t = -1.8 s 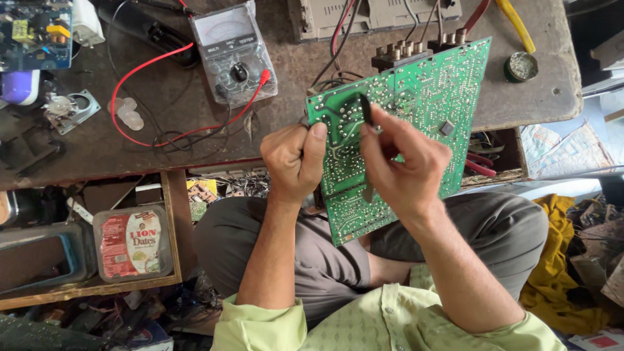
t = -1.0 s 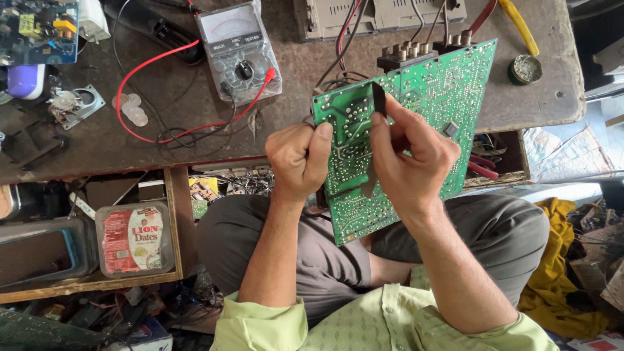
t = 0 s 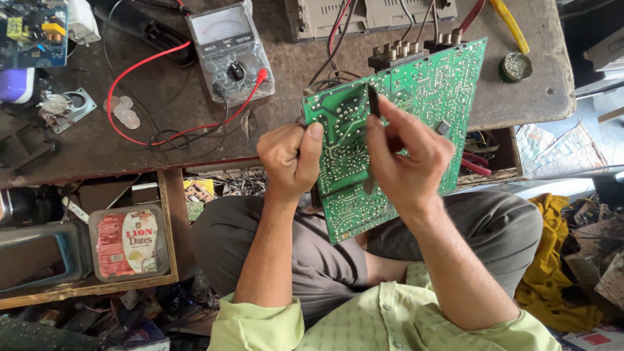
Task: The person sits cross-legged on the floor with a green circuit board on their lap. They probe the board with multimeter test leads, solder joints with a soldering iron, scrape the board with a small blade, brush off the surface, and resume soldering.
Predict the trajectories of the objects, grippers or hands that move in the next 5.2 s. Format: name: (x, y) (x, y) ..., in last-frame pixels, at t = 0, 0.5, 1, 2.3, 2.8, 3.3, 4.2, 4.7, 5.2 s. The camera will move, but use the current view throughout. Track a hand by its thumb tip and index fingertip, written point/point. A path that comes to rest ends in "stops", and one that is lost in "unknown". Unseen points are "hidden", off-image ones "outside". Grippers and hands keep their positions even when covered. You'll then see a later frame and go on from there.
small folding metal blade: (375, 114) (391, 112) (367, 113) (374, 112) (367, 114) (364, 111) (362, 115) (375, 112) (523, 120)
left hand: (315, 123)/(302, 151) (315, 122)/(300, 151) (315, 123)/(302, 150) (316, 125)/(303, 152) (310, 121)/(297, 149) (310, 123)/(297, 150) (310, 123)/(298, 150) (309, 123)/(298, 149) (298, 125)/(290, 153)
right hand: (375, 116)/(384, 94) (390, 116)/(397, 99) (368, 117)/(374, 98) (371, 116)/(378, 101) (365, 120)/(371, 103) (362, 118)/(369, 102) (360, 121)/(367, 106) (379, 121)/(386, 105) (527, 87)/(526, 72)

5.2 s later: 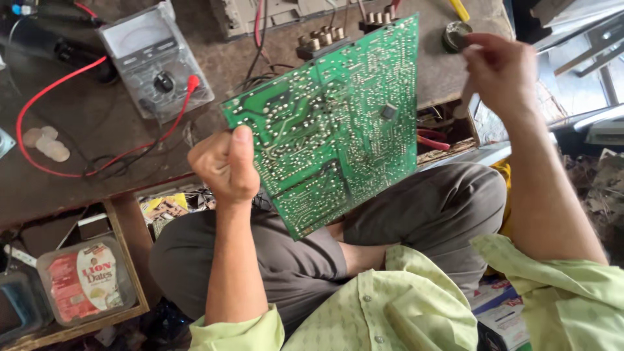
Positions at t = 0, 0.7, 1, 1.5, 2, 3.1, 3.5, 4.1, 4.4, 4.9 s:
green circuit board: (336, 130) (338, 123) stops
small folding metal blade: (468, 90) (439, 86) stops
yellow toothbrush: hidden hidden (469, 37) (295, 112) (327, 87) (350, 129) (381, 117) (338, 138) (319, 88) (336, 105)
left hand: (240, 129)/(240, 158) (239, 124)/(239, 156) (247, 116)/(246, 149) (252, 113)/(255, 142) (248, 112)/(255, 140) (238, 110)/(245, 140) (235, 113)/(243, 143) (244, 111)/(252, 141) (244, 103)/(256, 137) (246, 103)/(260, 135)
right hand: (472, 54)/(470, 39) outside (464, 83)/(468, 67) (321, 161)/(314, 132) (340, 139)/(337, 111) (371, 150)/(360, 139) (385, 156)/(374, 147) (358, 166)/(349, 166) (353, 117)/(340, 110) (368, 119)/(357, 118)

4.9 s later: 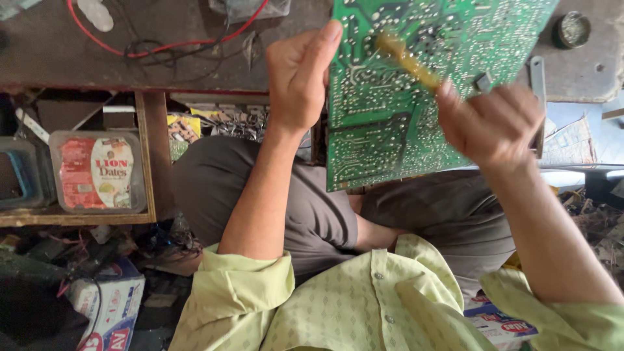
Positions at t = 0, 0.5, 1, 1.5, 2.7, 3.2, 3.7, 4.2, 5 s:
green circuit board: (421, 82) (417, 86) (413, 87) (409, 88) (409, 93) (411, 92) (407, 87) (412, 89) (422, 86)
yellow toothbrush: (416, 68) (477, 74) (374, 151) (462, 109) (406, 139) (416, 105) (410, 84) (390, 114) (376, 115)
left hand: (330, 29)/(328, 73) (323, 30)/(319, 76) (313, 33)/(310, 78) (305, 35)/(299, 82) (307, 36)/(301, 78) (307, 35)/(296, 81) (303, 35)/(296, 81) (310, 34)/(298, 76) (324, 31)/(320, 71)
right hand: (444, 94)/(436, 89) (451, 119)/(446, 125) (429, 153)/(428, 158) (434, 150)/(433, 146) (407, 171)/(412, 157) (414, 152)/(423, 134) (411, 136)/(421, 117) (394, 153)/(400, 137) (398, 148)/(398, 130)

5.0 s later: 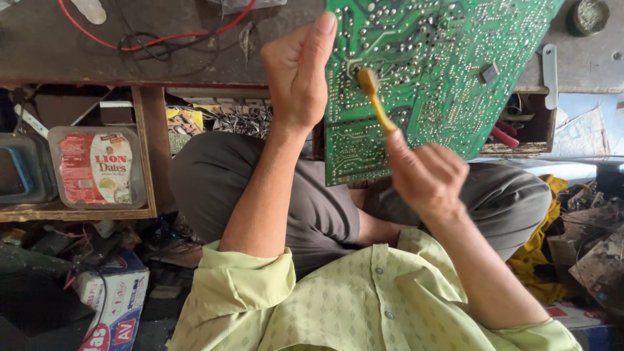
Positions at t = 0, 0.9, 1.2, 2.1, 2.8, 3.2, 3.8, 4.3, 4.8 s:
small folding metal blade: (550, 71) (550, 71) (550, 71) (550, 71) (582, 74) (588, 107) (602, 128) (577, 134) (416, 87)
yellow toothbrush: (378, 107) (388, 126) (385, 136) hidden hidden hidden hidden hidden hidden
left hand: (322, 20)/(319, 62) (316, 21)/(313, 65) (311, 22)/(307, 67) (286, 23)/(303, 59) (311, 13)/(312, 52) (305, 15)/(303, 59) (309, 10)/(312, 55) outside outside
right hand: (400, 141)/(400, 123) (409, 155)/(411, 147) (404, 163)/(405, 149) (605, 33)/(609, 30) (572, 101)/(578, 90) (564, 140)/(606, 125) (547, 157)/(558, 142) (568, 132)/(540, 143) (422, 101)/(425, 84)

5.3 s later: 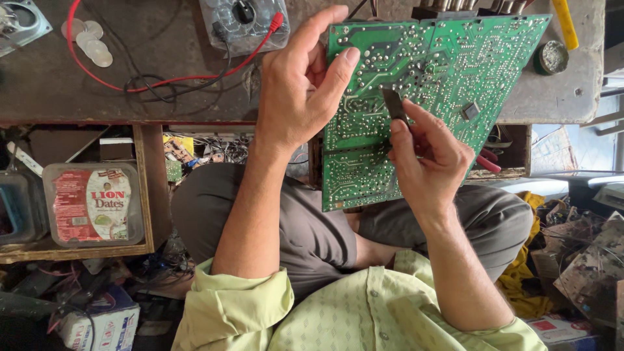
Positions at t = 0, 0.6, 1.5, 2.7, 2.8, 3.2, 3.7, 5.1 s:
small folding metal blade: (397, 112) (396, 110) (399, 117) (388, 110) (400, 106) (401, 111) (425, 124) (432, 102)
left hand: (353, 50)/(341, 7) (355, 69)/(339, 10) (370, 79)/outside (363, 65)/(336, 10) (362, 65)/(336, 9) (362, 65)/(336, 8) (360, 66)/(336, 5) (361, 64)/(336, 10)
right hand: (400, 122)/(408, 101) (393, 120)/(405, 101) (394, 124)/(410, 102) (387, 118)/(400, 103) (391, 116)/(405, 101) (400, 124)/(413, 105) (427, 127)/(432, 117) (422, 104)/(431, 105)

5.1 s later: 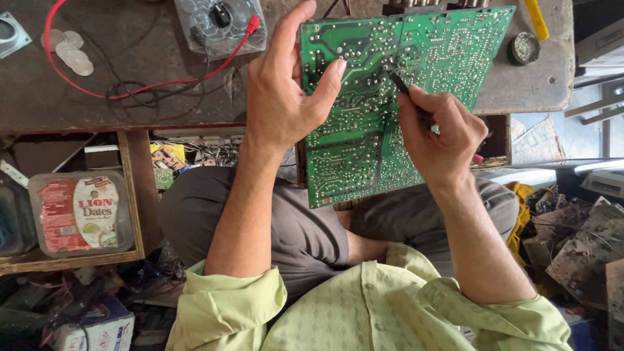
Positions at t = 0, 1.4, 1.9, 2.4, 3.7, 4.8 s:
small folding metal blade: (409, 96) (377, 105) (380, 103) (382, 100) (383, 102) (373, 107)
left hand: (338, 62)/(309, 10) (340, 61)/(312, 3) (336, 65)/(310, 9) (341, 61)/(312, 9) (332, 64)/(308, 16) (350, 67)/(300, 13)
right hand: (401, 98)/(409, 98) (383, 107)/(391, 104) (388, 107)/(395, 107) (386, 103)/(394, 102) (373, 107)/(383, 106) (366, 109)/(378, 97)

